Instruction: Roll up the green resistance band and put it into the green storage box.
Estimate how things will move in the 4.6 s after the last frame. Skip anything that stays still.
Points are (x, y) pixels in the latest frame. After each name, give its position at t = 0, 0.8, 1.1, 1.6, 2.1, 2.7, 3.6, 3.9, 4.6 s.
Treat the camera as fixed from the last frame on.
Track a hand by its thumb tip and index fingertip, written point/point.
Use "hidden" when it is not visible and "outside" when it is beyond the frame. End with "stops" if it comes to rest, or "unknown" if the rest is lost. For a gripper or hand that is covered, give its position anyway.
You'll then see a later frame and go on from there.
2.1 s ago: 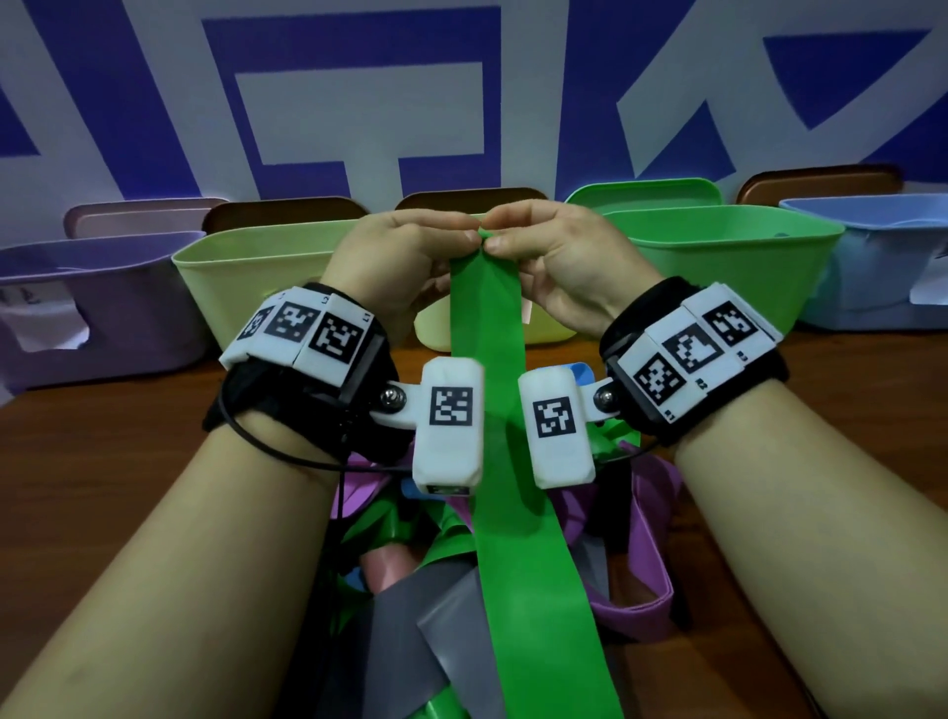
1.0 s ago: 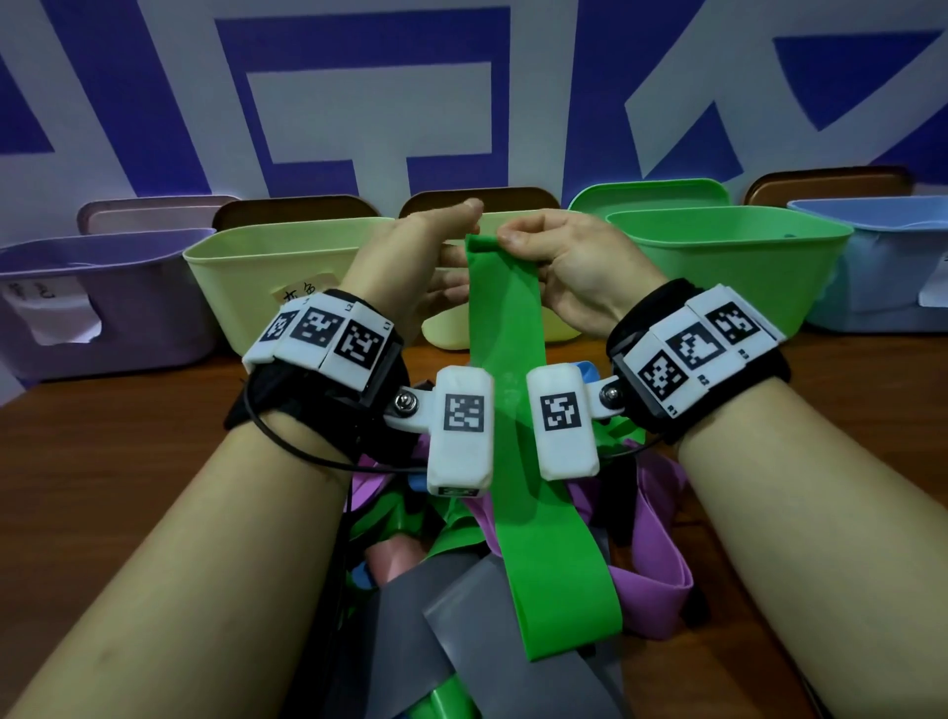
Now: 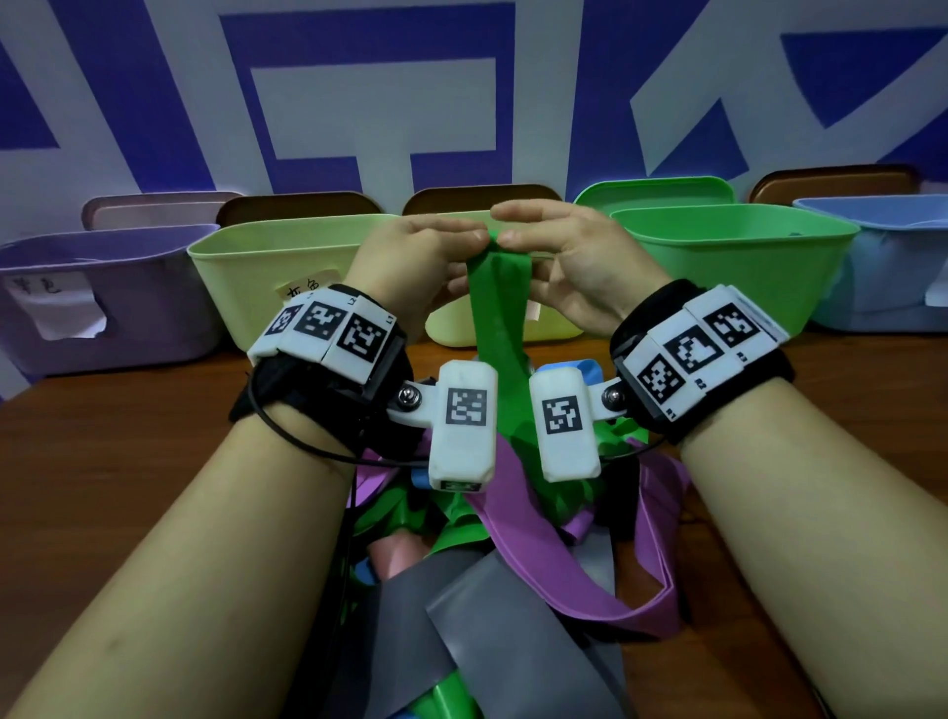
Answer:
green resistance band: (507, 363) (508, 329) (512, 321) (504, 308) (511, 299) (523, 291) (514, 268) (508, 263) (508, 260)
left hand: (482, 238)/(489, 231) (484, 232)/(485, 225) (492, 226)/(494, 217) (489, 229)/(494, 216) (488, 207)/(505, 238) (496, 220)/(503, 227) (501, 251)/(499, 240) (489, 250)/(500, 235) (486, 233)/(498, 229)
right hand: (495, 234)/(487, 218) (499, 219)/(484, 212) (508, 223)/(501, 223) (510, 198)/(490, 215) (510, 229)/(505, 217) (509, 226)/(505, 220) (513, 230)/(517, 219) (504, 245)/(512, 220) (503, 239)/(507, 222)

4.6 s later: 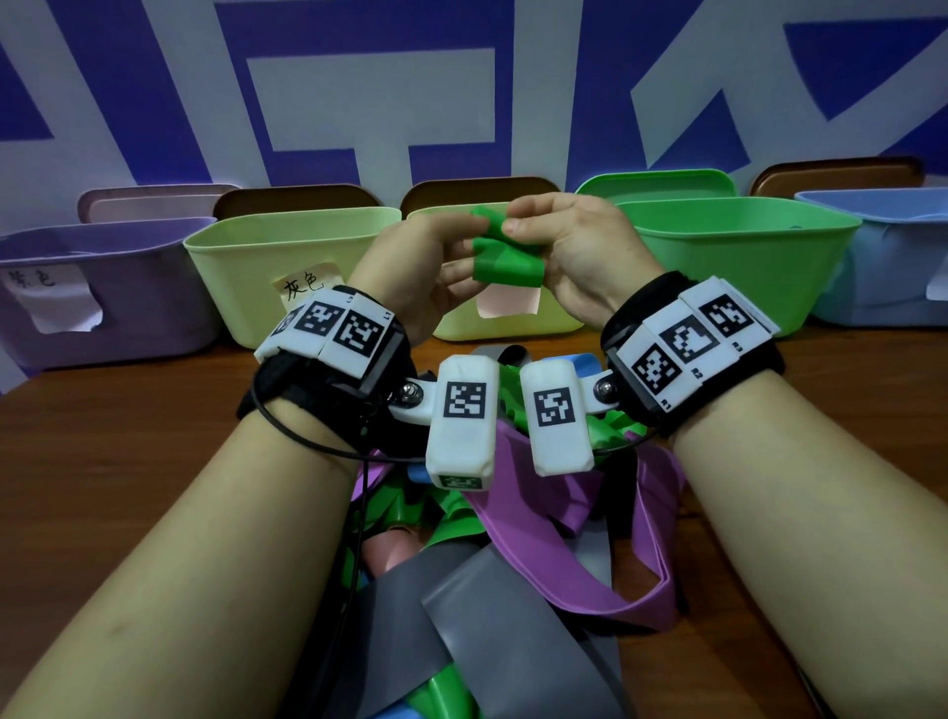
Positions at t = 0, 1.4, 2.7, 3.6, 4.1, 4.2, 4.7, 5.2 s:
green resistance band: (507, 252) (492, 247) (504, 184) hidden (608, 78) (605, 79) outside (639, 24)
left hand: (484, 225)/(496, 221) (482, 228)/(482, 228) (506, 216)/(498, 209) unknown
right hand: (501, 231)/(505, 213) (503, 242)/(501, 219) (510, 198)/(491, 184) unknown

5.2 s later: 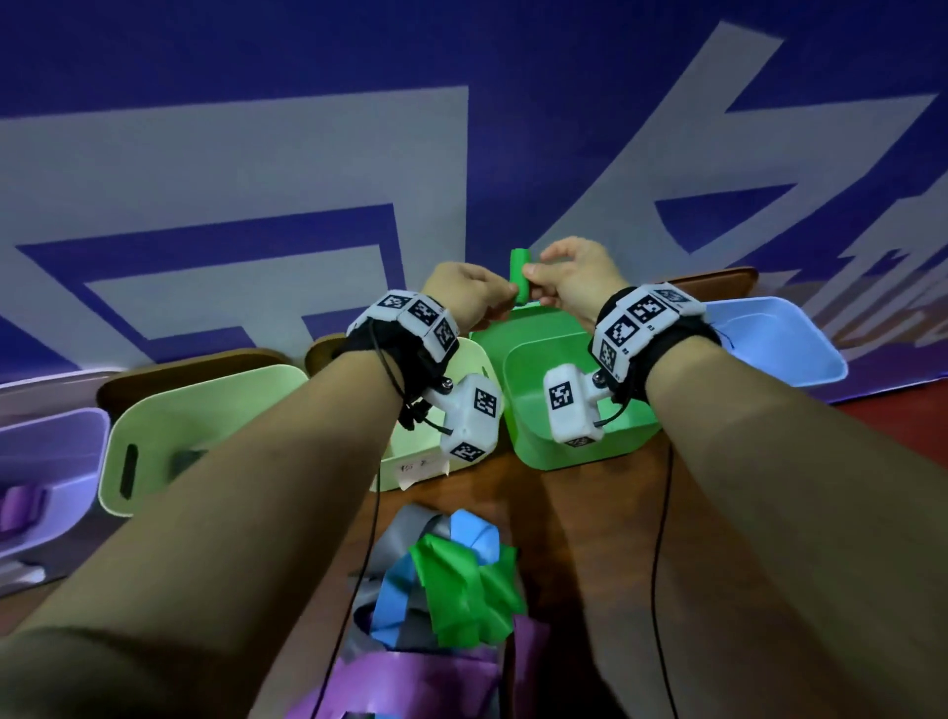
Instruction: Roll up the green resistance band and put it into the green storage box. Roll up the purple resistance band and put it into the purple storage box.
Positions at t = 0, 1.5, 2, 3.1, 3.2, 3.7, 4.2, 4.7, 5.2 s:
green resistance band: (520, 276) (529, 402) (517, 412) hidden hidden hidden hidden hidden hidden
purple resistance band: (415, 689) (415, 689) (415, 689) (415, 689) (415, 689) (415, 689) (415, 689) (415, 689) outside
left hand: (514, 288)/(515, 295) (484, 333)/(489, 345) (479, 336)/(483, 346) (456, 321)/(462, 335) (453, 325)/(457, 340) (371, 421)/(373, 438) (400, 514)/(396, 535) (416, 702)/(410, 685) outside
right hand: (524, 272)/(534, 261) (542, 390)/(524, 396) (527, 401)/(518, 406) (530, 355)/(523, 359) (523, 348)/(518, 352) (433, 423)/(432, 423) (443, 510)/(443, 508) (443, 652)/(441, 652) outside

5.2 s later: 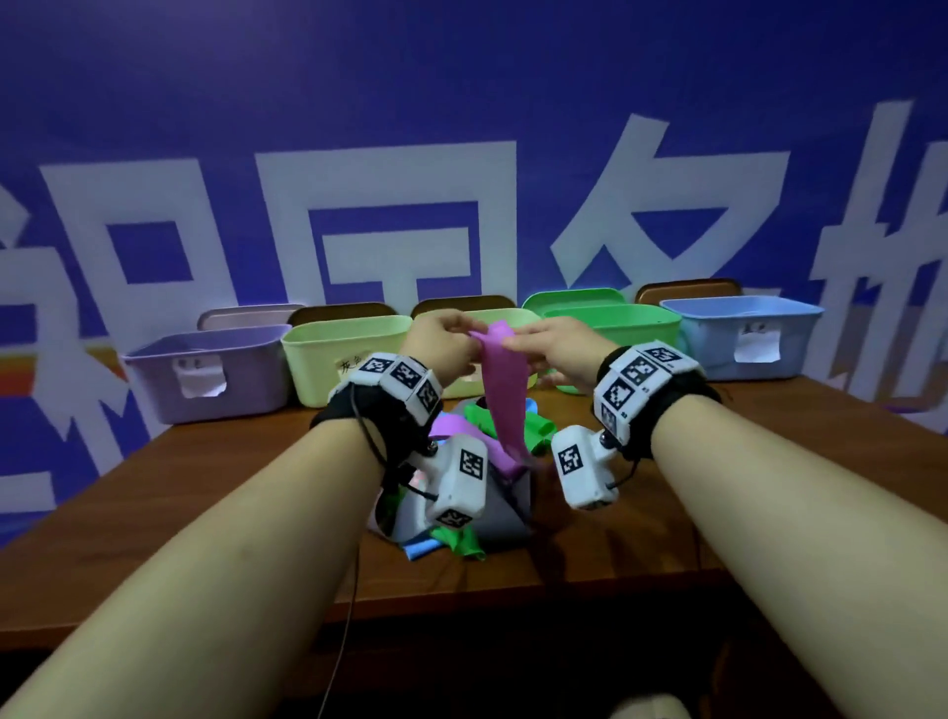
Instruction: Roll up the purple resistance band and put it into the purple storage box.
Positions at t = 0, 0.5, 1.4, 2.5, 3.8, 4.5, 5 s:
purple resistance band: (504, 388) (495, 358) (495, 382) (491, 374) (516, 340) (512, 411) (497, 434)
left hand: (473, 357)/(489, 341) (481, 240)/(470, 217) (481, 271)/(480, 280) (471, 295)/(471, 311) (473, 247)/(478, 268) (482, 256)/(482, 264) (488, 322)/(488, 326)
right hand: (500, 347)/(498, 349) (505, 273)/(509, 274) (494, 280)/(496, 290) (491, 260)/(485, 262) (510, 234)/(502, 234) (496, 251)/(493, 265) (492, 321)/(493, 331)

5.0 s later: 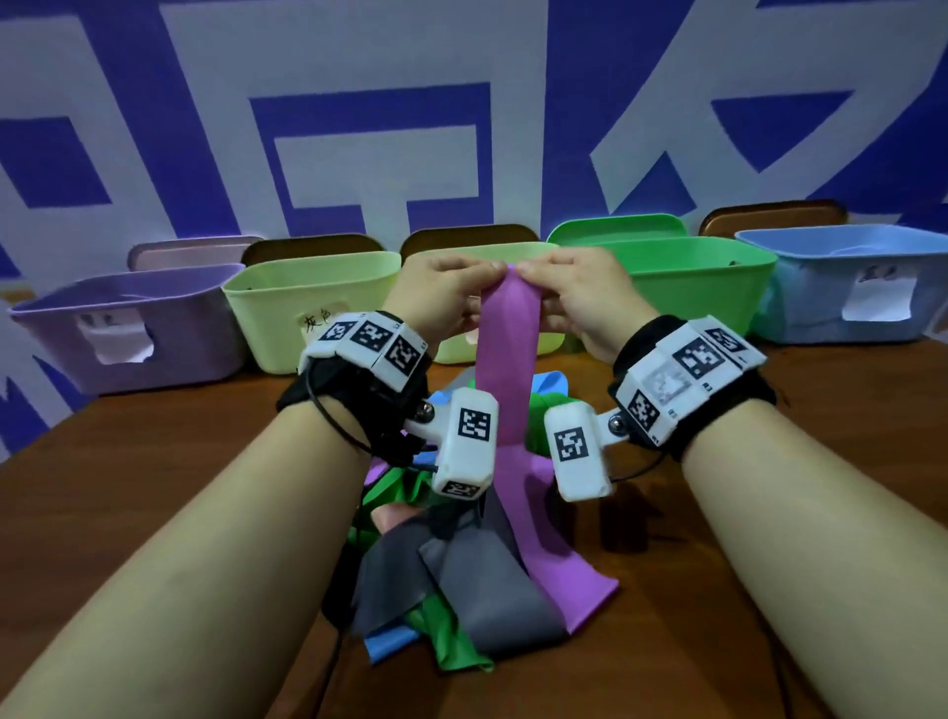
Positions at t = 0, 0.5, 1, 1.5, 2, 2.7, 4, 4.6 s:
purple resistance band: (514, 437) (521, 450) (519, 444) (521, 451) (522, 450) (524, 450) (523, 427) (523, 405)
left hand: (503, 270)/(504, 277) (502, 281)/(503, 294) (496, 276)/(494, 287) (502, 282)/(497, 290) (499, 286)/(502, 289) (500, 293)/(506, 280) (507, 278)/(509, 281) (501, 288)/(502, 273)
right hand: (510, 268)/(512, 285) (509, 279)/(506, 297) (499, 276)/(503, 296) (504, 286)/(506, 290) (508, 292)/(512, 285) (513, 292)/(517, 278) (508, 283)/(506, 282) (508, 283)/(503, 281)

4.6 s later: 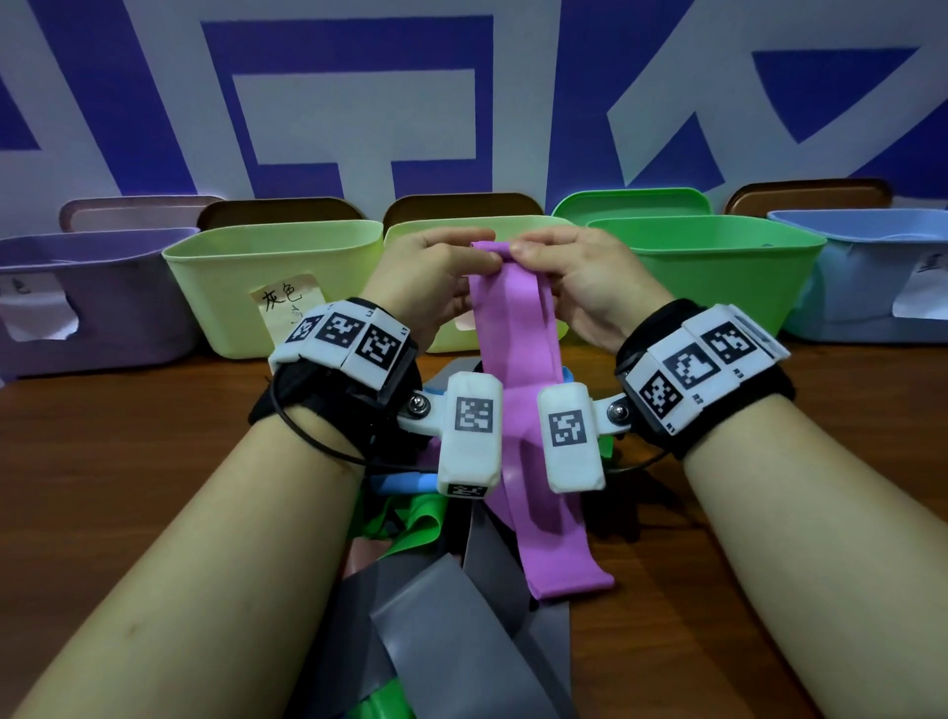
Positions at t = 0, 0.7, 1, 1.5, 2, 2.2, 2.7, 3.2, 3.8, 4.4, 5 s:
purple resistance band: (521, 408) (522, 364) (518, 350) (520, 343) (519, 341) (519, 342) (515, 334) (517, 319) (520, 305) (517, 295) (515, 287)
left hand: (499, 259)/(501, 239) (498, 238)/(506, 245) (493, 255)/(498, 233) (493, 242)/(509, 253) (495, 238)/(514, 268) (501, 242)/(521, 279) (493, 248)/(505, 243) (496, 256)/(502, 239) (496, 262)/(502, 238) (500, 272)/(501, 239) (503, 272)/(500, 240)
right hand: (508, 253)/(502, 250) (510, 250)/(507, 237) (508, 230)/(492, 241) (508, 253)/(501, 221) (506, 252)/(493, 233) (507, 238)/(494, 231) (511, 243)/(501, 250) (511, 226)/(500, 237) (514, 239)/(513, 243) (509, 250)/(515, 249) (506, 243)/(507, 254)

